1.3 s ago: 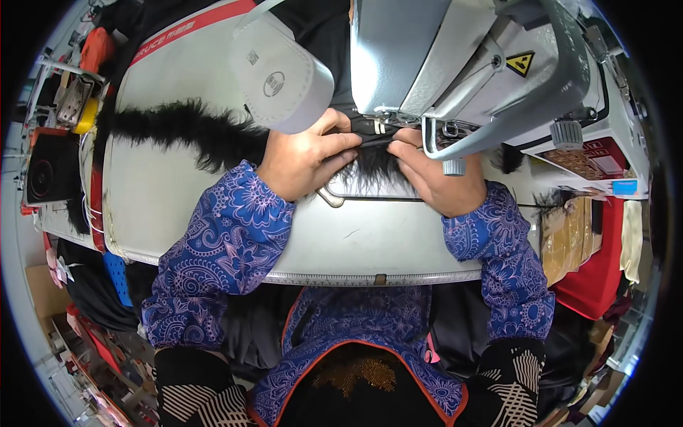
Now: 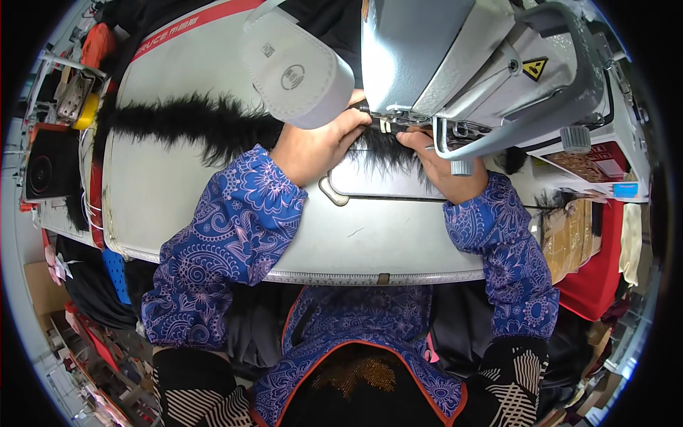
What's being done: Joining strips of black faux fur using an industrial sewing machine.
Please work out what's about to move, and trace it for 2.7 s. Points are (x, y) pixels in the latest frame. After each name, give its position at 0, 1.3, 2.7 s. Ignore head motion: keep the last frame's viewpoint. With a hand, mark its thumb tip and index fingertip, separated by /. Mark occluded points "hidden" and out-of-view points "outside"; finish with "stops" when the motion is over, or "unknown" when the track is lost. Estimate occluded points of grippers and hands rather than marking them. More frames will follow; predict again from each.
long black faux fur strip: (382, 147) (396, 154) (383, 155)
left hand: (358, 129)/(362, 118) (355, 147)/(366, 134) (367, 137)/(373, 123)
right hand: (408, 146)/(399, 136) (443, 151)/(434, 141) (418, 160)/(398, 152)

